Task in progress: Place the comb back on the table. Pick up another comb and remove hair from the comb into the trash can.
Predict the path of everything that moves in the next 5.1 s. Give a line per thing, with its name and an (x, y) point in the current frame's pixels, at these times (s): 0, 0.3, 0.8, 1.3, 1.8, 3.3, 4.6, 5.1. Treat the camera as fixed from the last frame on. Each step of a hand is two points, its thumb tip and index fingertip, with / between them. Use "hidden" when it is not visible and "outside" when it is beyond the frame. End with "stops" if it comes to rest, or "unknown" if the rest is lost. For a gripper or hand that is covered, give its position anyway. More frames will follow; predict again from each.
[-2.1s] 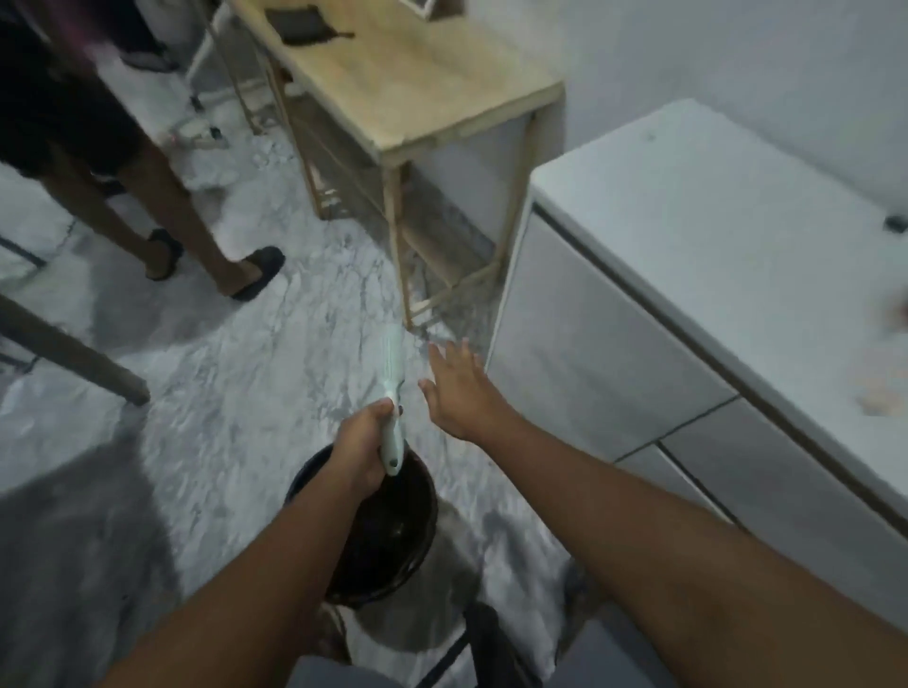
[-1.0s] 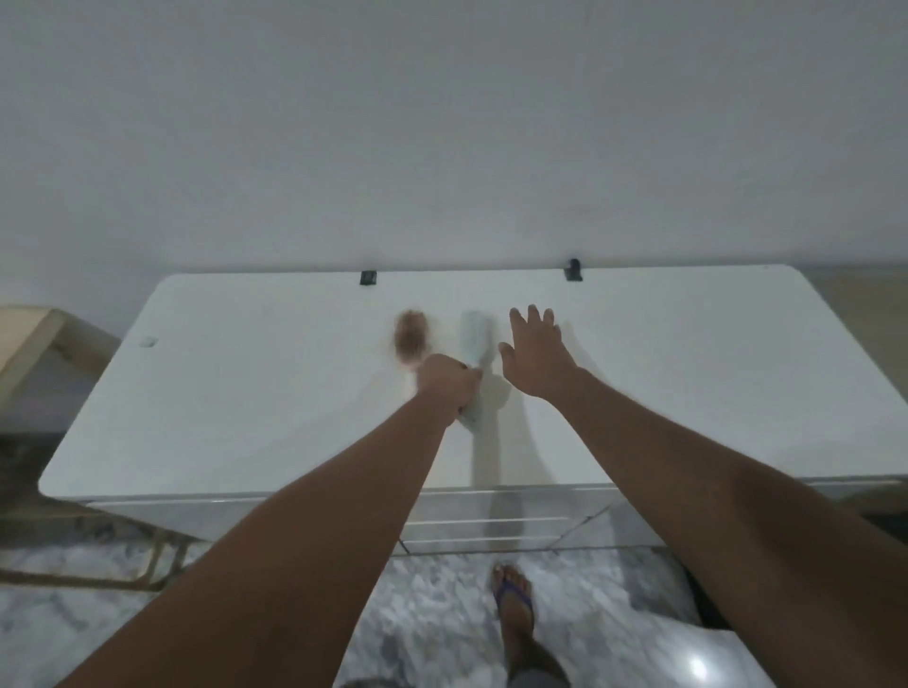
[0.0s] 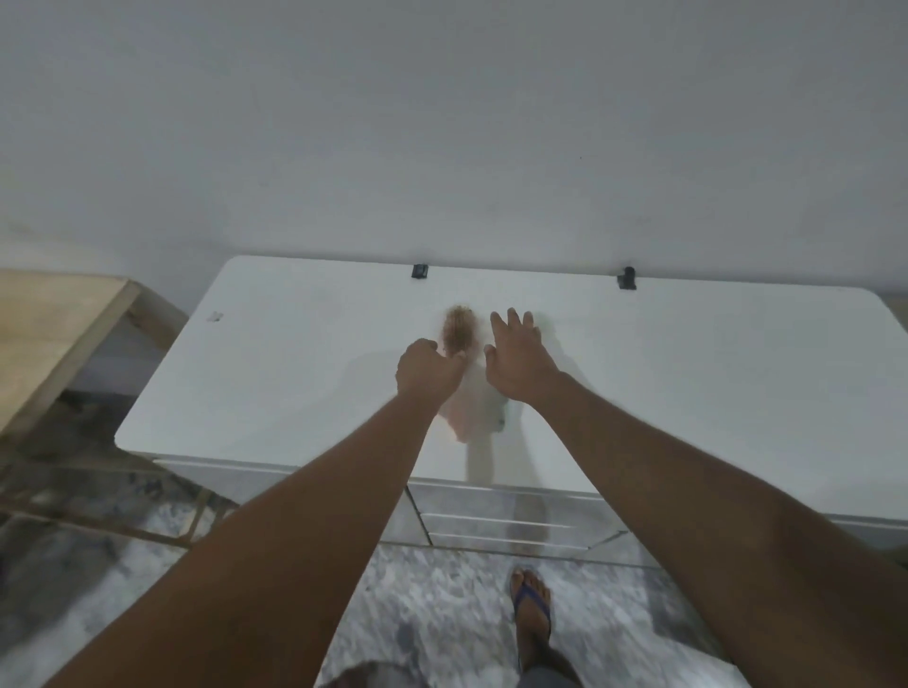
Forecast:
pink hairbrush: (460, 357) (465, 366) (433, 365) (177, 481) outside outside outside outside
left hand: (463, 351)/(435, 348) (467, 389)/(458, 386) (442, 380)/(434, 370) (166, 499)/(174, 491) outside outside outside outside
right hand: (492, 350)/(497, 321) (494, 355)/(498, 329) (465, 356)/(468, 329) (215, 451)/(206, 411) outside outside outside outside

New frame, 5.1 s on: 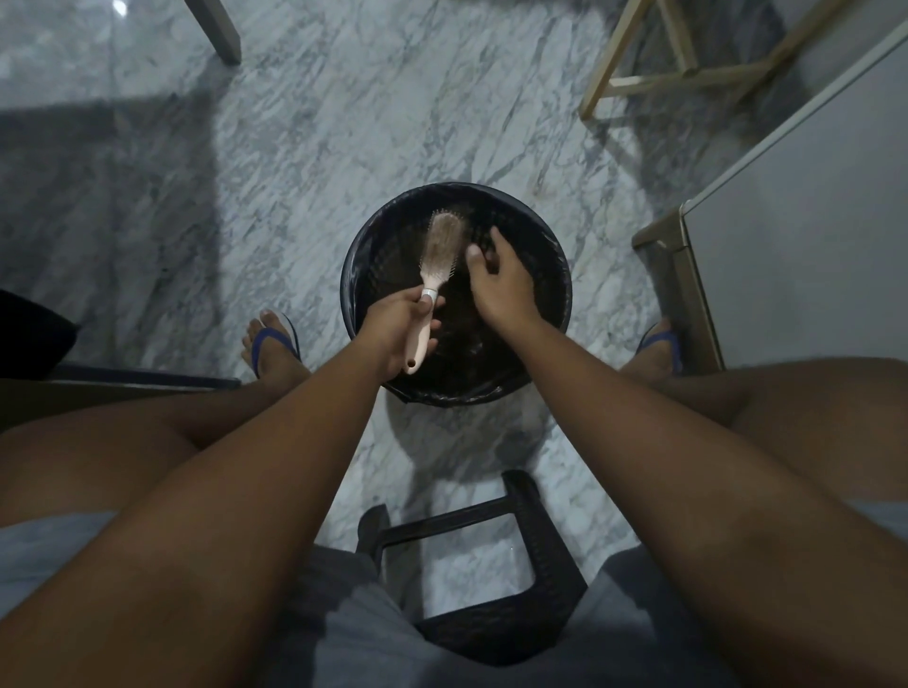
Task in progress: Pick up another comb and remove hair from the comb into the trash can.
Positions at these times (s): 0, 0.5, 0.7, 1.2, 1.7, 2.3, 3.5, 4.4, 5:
pink hairbrush: (430, 289) (432, 297) (433, 296) (434, 288) (434, 291) (425, 285) (418, 281) (390, 287) (407, 282)
left hand: (429, 302)/(439, 290) (429, 313)/(449, 312) (429, 311)/(449, 309) (431, 302)/(441, 288) (430, 305)/(443, 298) (422, 299)/(430, 286) (414, 297)/(425, 283) (388, 298)/(398, 288) (404, 296)/(410, 281)
right hand: (471, 253)/(490, 232) (519, 209)/(511, 216) (554, 210)/(544, 212) (449, 256)/(473, 230) (460, 214)/(457, 214) (482, 275)/(498, 246) (497, 319)/(506, 312) (559, 201)/(537, 215) (492, 285)/(491, 266)

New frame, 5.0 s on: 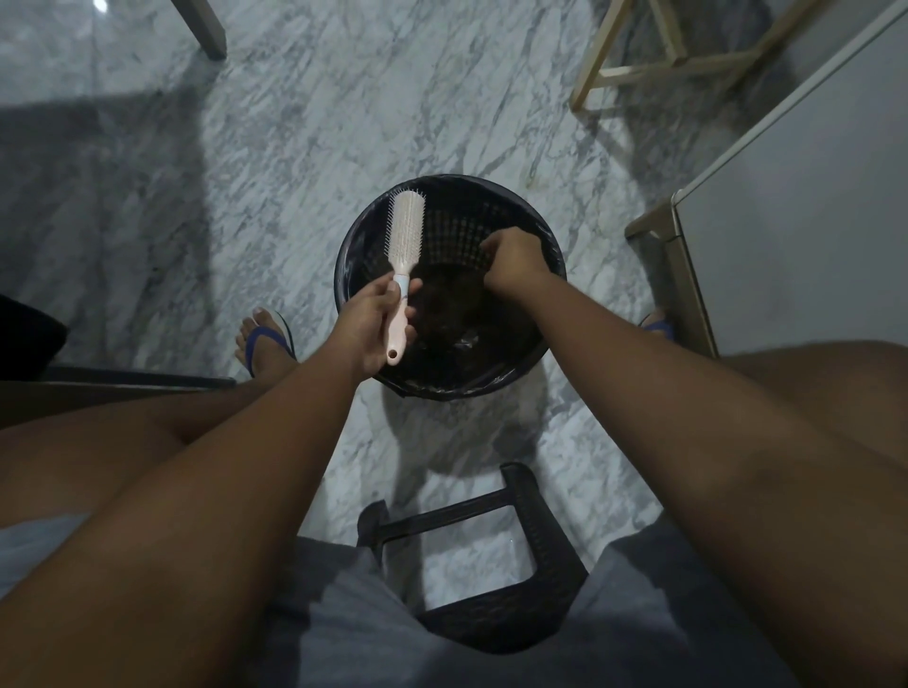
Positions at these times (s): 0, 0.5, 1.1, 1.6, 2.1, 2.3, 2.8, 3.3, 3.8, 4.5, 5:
pink hairbrush: (402, 275) (430, 287) (414, 277) (436, 281) (431, 276) (430, 272) (435, 279) (447, 281) (434, 270) (411, 280) (405, 275)
left hand: (399, 290)/(405, 274) (423, 303)/(435, 285) (410, 291)/(422, 277) (430, 298)/(445, 282) (426, 291)/(440, 274) (424, 288)/(440, 271) (425, 298)/(441, 283) (436, 301)/(455, 284) (426, 288)/(445, 273) (405, 299)/(421, 283) (400, 295)/(415, 277)
right hand: (487, 277)/(485, 257) (448, 210)/(458, 212) (490, 246)/(481, 241) (447, 196)/(462, 206) (448, 232)/(456, 219) (465, 223)/(464, 223) (417, 246)/(460, 194) (474, 172)/(476, 200) (442, 243)/(449, 243) (545, 91)/(524, 124) (490, 290)/(491, 274)

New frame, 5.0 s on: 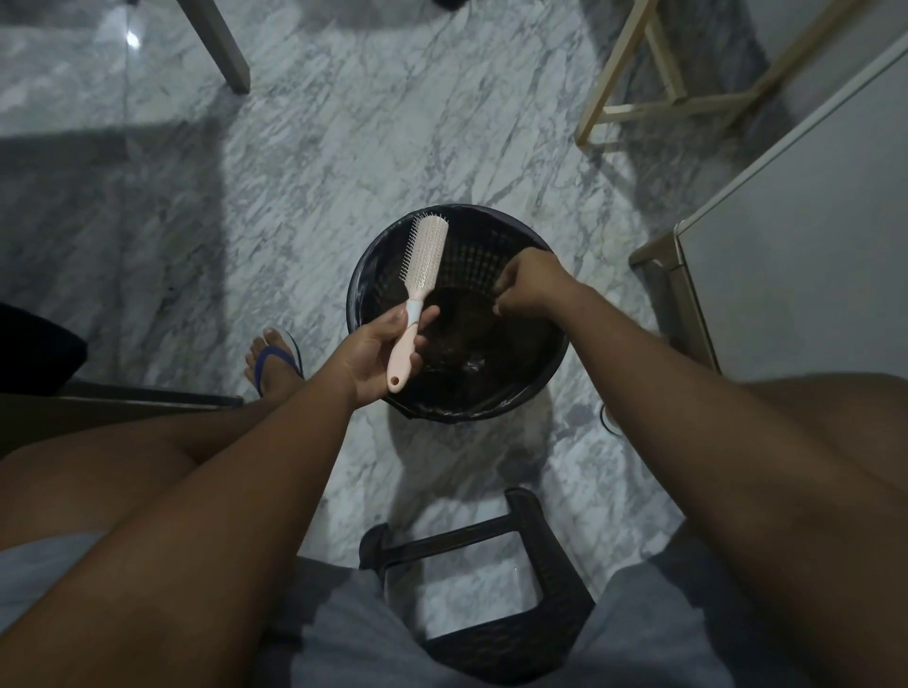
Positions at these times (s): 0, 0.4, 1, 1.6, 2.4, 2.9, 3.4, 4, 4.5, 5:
pink hairbrush: (416, 299) (430, 297) (428, 292) (435, 303) (445, 311) (442, 303) (435, 297) (442, 305) (410, 282) (414, 294)
left hand: (411, 318)/(426, 301) (423, 315)/(440, 299) (423, 310)/(438, 292) (428, 321)/(448, 305) (439, 333)/(454, 314) (433, 328)/(453, 309) (428, 316)/(446, 300) (436, 321)/(455, 306) (409, 304)/(426, 286) (410, 314)/(429, 296)
right hand: (498, 315)/(499, 300) (446, 250)/(467, 236) (472, 225)/(470, 247) (438, 295)/(461, 212) (424, 248)/(459, 227) (495, 203)/(479, 227) (447, 282)/(467, 248) (435, 266)/(467, 213) (485, 359)/(475, 333) (465, 269)/(479, 288)

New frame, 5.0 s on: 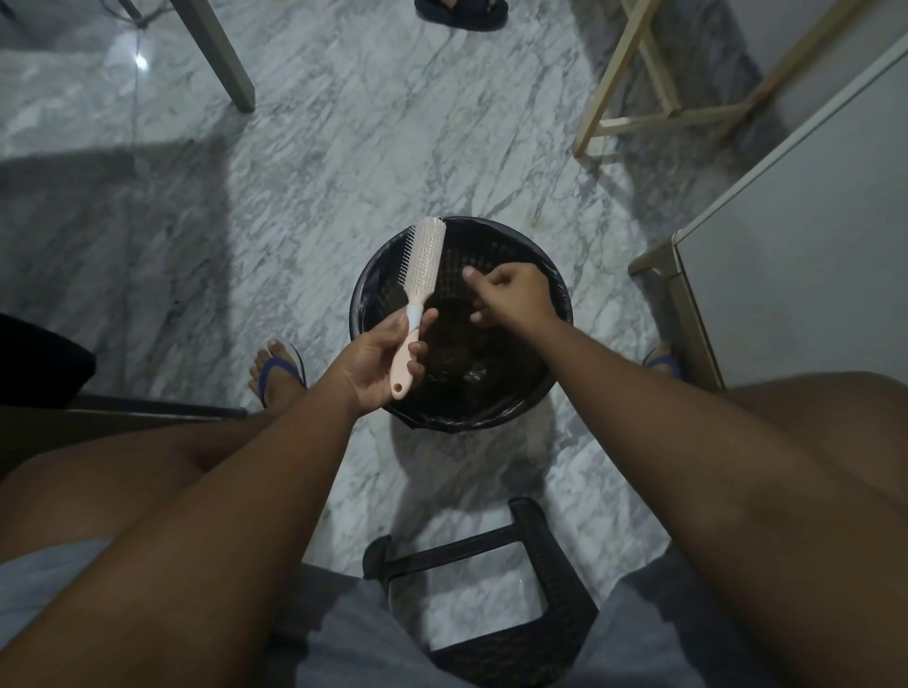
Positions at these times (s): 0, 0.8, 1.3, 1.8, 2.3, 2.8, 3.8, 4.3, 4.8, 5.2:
pink hairbrush: (416, 305) (432, 311) (441, 314) (454, 322) (435, 309) (433, 310) (438, 313) (432, 298) (433, 288) (432, 315)
left hand: (413, 325)/(430, 307) (426, 332)/(443, 316) (434, 334)/(451, 311) (447, 343)/(461, 318) (429, 326)/(449, 310) (424, 332)/(446, 314) (433, 330)/(450, 310) (429, 310)/(443, 293) (427, 307)/(445, 289) (430, 323)/(451, 327)
right hand: (466, 280)/(480, 298) (506, 193)/(516, 231) (446, 254)/(477, 241) (442, 242)/(476, 242) (454, 292)/(462, 243) (489, 261)/(485, 228) (440, 258)/(465, 230) (445, 262)/(451, 258) (497, 220)/(487, 237) (477, 333)/(480, 287)

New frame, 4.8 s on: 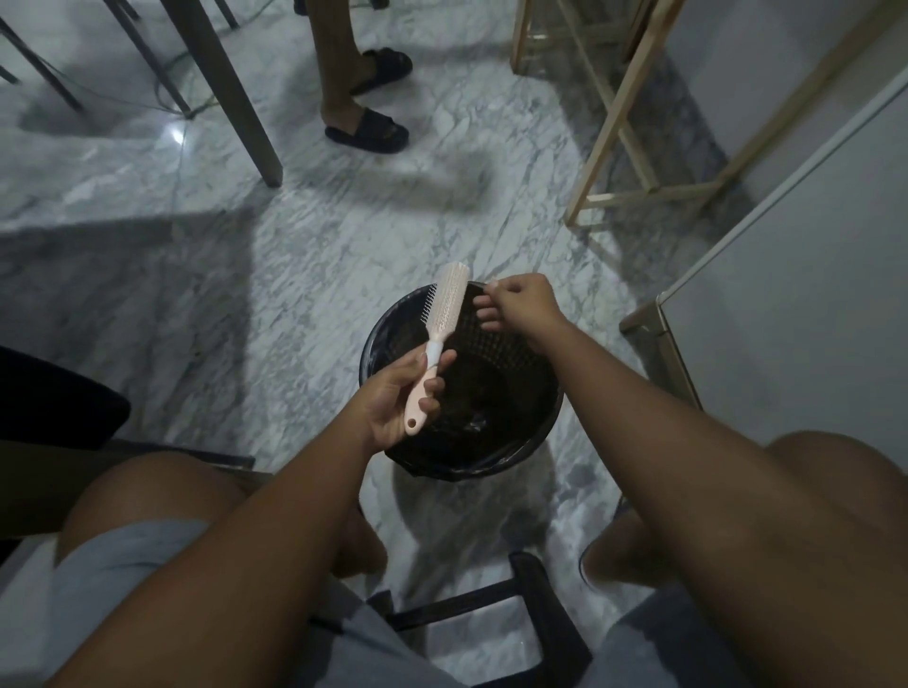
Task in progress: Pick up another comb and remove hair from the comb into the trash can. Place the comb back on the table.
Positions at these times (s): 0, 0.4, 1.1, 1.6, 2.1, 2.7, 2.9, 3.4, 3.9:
pink hairbrush: (436, 345) (435, 369) (434, 382) (499, 244) outside hidden hidden hidden hidden
left hand: (430, 362)/(446, 345) (432, 376)/(451, 379) (434, 390)/(442, 395) (497, 251)/(502, 268) outside unknown
right hand: (492, 287)/(483, 301) (475, 386)/(478, 343) (474, 384)/(483, 336) (566, 250)/(584, 179) outside unknown

